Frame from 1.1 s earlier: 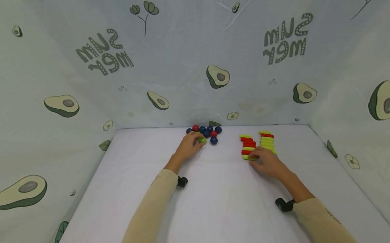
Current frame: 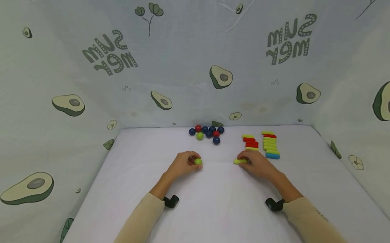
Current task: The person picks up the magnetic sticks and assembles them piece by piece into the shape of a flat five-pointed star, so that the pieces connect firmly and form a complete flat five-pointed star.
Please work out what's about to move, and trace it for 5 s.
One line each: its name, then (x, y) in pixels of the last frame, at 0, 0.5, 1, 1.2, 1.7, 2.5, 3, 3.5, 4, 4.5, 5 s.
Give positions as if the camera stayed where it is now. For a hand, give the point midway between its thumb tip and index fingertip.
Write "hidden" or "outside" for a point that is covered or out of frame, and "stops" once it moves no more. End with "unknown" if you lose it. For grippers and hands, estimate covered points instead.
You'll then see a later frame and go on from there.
green magnetic ball: (198, 162) (200, 166) (198, 167) (195, 168) (194, 171) hidden hidden (190, 183) stops
yellow magnetic stick: (241, 161) (216, 164) (208, 165) (204, 165) (202, 166) (203, 168) (203, 168) (196, 177) stops
dark blue magnetic ball: (216, 140) (216, 140) (216, 140) (216, 140) (216, 140) (217, 157) (210, 163) (203, 164) (200, 165) stops
red magnetic stick: (249, 152) (249, 152) (249, 152) (249, 152) (249, 152) (249, 152) (249, 152) (249, 152) (250, 153) (250, 154) (233, 161)
right hand: (246, 164) (221, 167) (213, 167) (213, 164) (222, 142) (224, 157) (217, 163) (213, 165) (243, 156) (259, 157) (241, 163)

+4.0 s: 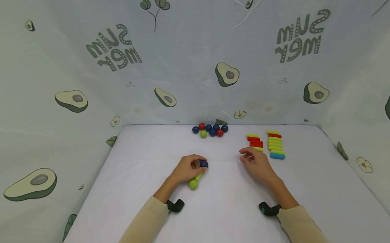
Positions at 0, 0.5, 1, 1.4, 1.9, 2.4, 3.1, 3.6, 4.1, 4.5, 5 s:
green magnetic ball: (193, 184) (194, 186) (194, 185) (193, 184) (194, 185) (206, 193) (197, 195) (196, 192) (196, 190) (202, 193) (199, 196)
yellow magnetic stick: (198, 177) (199, 178) (199, 177) (198, 176) (198, 177) (203, 182) (197, 184) (196, 181) (196, 179) (199, 182) (195, 185)
dark blue magnetic ball: (204, 165) (204, 165) (203, 164) (204, 164) (203, 164) (198, 167) (196, 168) (196, 166) (195, 164) (195, 166) (194, 174)
red magnetic stick: (255, 154) (256, 154) (238, 161) (220, 165) (213, 165) (206, 164) (207, 167) (206, 165) (205, 163) (204, 165) (200, 166)
red magnetic ball: (220, 133) (220, 133) (220, 133) (220, 133) (220, 133) (220, 133) (221, 134) (225, 145) (218, 162) (214, 161) (207, 162)
right hand: (248, 156) (264, 157) (246, 163) (226, 166) (220, 167) (218, 159) (227, 135) (231, 146) (225, 163) (221, 163) (219, 161)

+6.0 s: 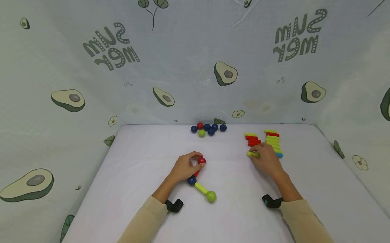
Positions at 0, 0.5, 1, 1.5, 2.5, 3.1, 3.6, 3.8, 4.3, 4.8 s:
green magnetic ball: (211, 196) (211, 196) (211, 197) (211, 197) (214, 197) (213, 199) (214, 199) (213, 199) (226, 197) (226, 196)
yellow magnetic stick: (201, 188) (201, 188) (201, 188) (200, 189) (202, 194) (201, 195) (202, 195) (201, 195) (214, 199) (214, 199)
dark blue magnetic ball: (192, 181) (191, 180) (192, 180) (191, 182) (190, 189) (190, 191) (189, 191) (190, 191) (202, 202) (201, 202)
red magnetic stick: (196, 173) (196, 173) (196, 174) (195, 176) (191, 180) (191, 181) (191, 182) (191, 182) (197, 190) (196, 190)
red magnetic ball: (202, 161) (202, 161) (202, 161) (199, 163) (192, 164) (192, 165) (193, 165) (192, 165) (193, 178) (191, 179)
yellow magnetic stick: (254, 155) (227, 158) (213, 161) (210, 161) (202, 162) (201, 162) (201, 163) (201, 163) (198, 172) (196, 171)
dark blue magnetic ball: (211, 132) (211, 132) (211, 132) (211, 132) (211, 132) (215, 146) (212, 158) (211, 159) (203, 159) (200, 160)
right hand: (258, 155) (233, 160) (219, 162) (216, 162) (218, 134) (222, 147) (220, 160) (217, 161) (212, 160) (245, 148)

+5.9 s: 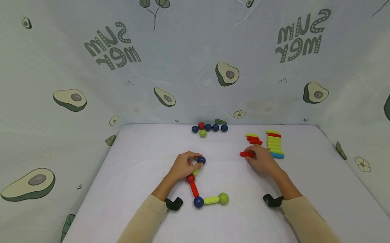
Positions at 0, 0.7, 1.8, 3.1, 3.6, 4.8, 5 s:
dark blue magnetic ball: (199, 202) (198, 202) (200, 208) (199, 206) (200, 208) (204, 213) (204, 212)
red magnetic stick: (194, 190) (194, 190) (193, 195) (192, 195) (193, 197) (194, 204) (194, 203)
red magnetic ball: (191, 178) (191, 178) (186, 184) (186, 184) (186, 186) (185, 194) (184, 195)
yellow magnetic stick: (196, 172) (196, 172) (189, 178) (189, 178) (189, 179) (185, 184) (185, 183)
dark blue magnetic ball: (201, 160) (201, 160) (193, 162) (192, 163) (192, 163) hidden hidden
red magnetic stick: (247, 155) (216, 161) (203, 162) (204, 162) (203, 163) (196, 165) (196, 165)
green magnetic ball: (203, 134) (203, 134) (203, 134) (218, 158) (213, 163) (205, 164) (204, 163)
right hand: (254, 156) (222, 163) (215, 141) (224, 159) (221, 164) (245, 149) (258, 143)

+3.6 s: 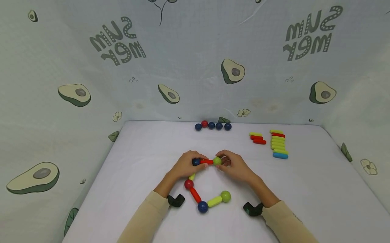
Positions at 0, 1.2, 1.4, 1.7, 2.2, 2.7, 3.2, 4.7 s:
green magnetic ball: (225, 196) (225, 195) (225, 194) (225, 194) (225, 194) (225, 194) (225, 194) (226, 186)
dark blue magnetic ball: (203, 207) (207, 212) (207, 211) (207, 211) (207, 211) (207, 211) (207, 211) (211, 207)
red magnetic ball: (189, 184) (187, 193) stops
red magnetic stick: (207, 161) (200, 164) (199, 163) (198, 162) (198, 162) (198, 162) (197, 162) hidden
green magnetic ball: (217, 161) (209, 162) stops
red magnetic stick: (260, 142) (260, 142) (259, 141) (261, 146) (251, 149) (251, 146) (227, 158) (217, 163)
right hand: (224, 163) (249, 149) (262, 143) (268, 146) (256, 151) (258, 148) (233, 160) (233, 190)

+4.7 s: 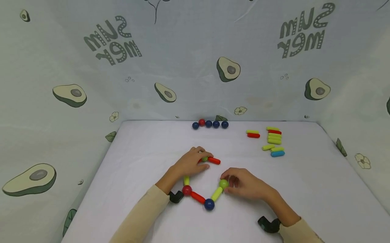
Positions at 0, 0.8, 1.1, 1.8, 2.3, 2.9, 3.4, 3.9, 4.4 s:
green magnetic ball: (224, 184) (223, 166) (222, 167) (225, 164) (223, 161) (217, 156) (217, 156) (213, 153) (213, 153)
yellow magnetic stick: (217, 194) (221, 178) (221, 177) (222, 174) (221, 171) (217, 166) (216, 164) (213, 161) (213, 161)
dark blue magnetic ball: (209, 205) (220, 189) (221, 190) (219, 185) (219, 182) (216, 177) (216, 176) (214, 172) (214, 172)
red magnetic stick: (197, 197) (207, 190) (208, 190) (207, 184) (207, 182) (205, 179) (207, 178) (206, 174) (205, 174)
red magnetic ball: (187, 190) (195, 189) (196, 190) (195, 184) (195, 182) (194, 181) hidden hidden hidden
yellow magnetic stick: (186, 180) (190, 181) (191, 181) (192, 174) (191, 173) (189, 174) (185, 167) stops
dark blue magnetic ball: hidden hidden hidden (189, 160) (188, 159) (185, 161) (182, 163) stops
red magnetic stick: hidden (198, 161) (198, 161) (198, 157) (196, 156) (190, 156) (190, 156) (186, 155) (186, 155)
green magnetic ball: (205, 159) (203, 158) (203, 158) (206, 153) (204, 152) (197, 149) (197, 150) (193, 149) (193, 148)
red magnetic stick: (214, 161) (213, 162) (213, 162) (215, 159) (213, 157) (207, 153) (207, 153) (203, 151) (203, 150)
light blue magnetic stick: (277, 154) (277, 154) (277, 154) (277, 154) (277, 154) (278, 155) (270, 160) (241, 165) (226, 172)
left hand: (218, 162) (215, 161) (216, 159) (206, 160) (204, 159) (202, 157) (226, 180) (223, 175) (223, 174)
right hand: (230, 187) (232, 168) (231, 168) (233, 166) (247, 159) (288, 157) (276, 162) (247, 167) (231, 174)

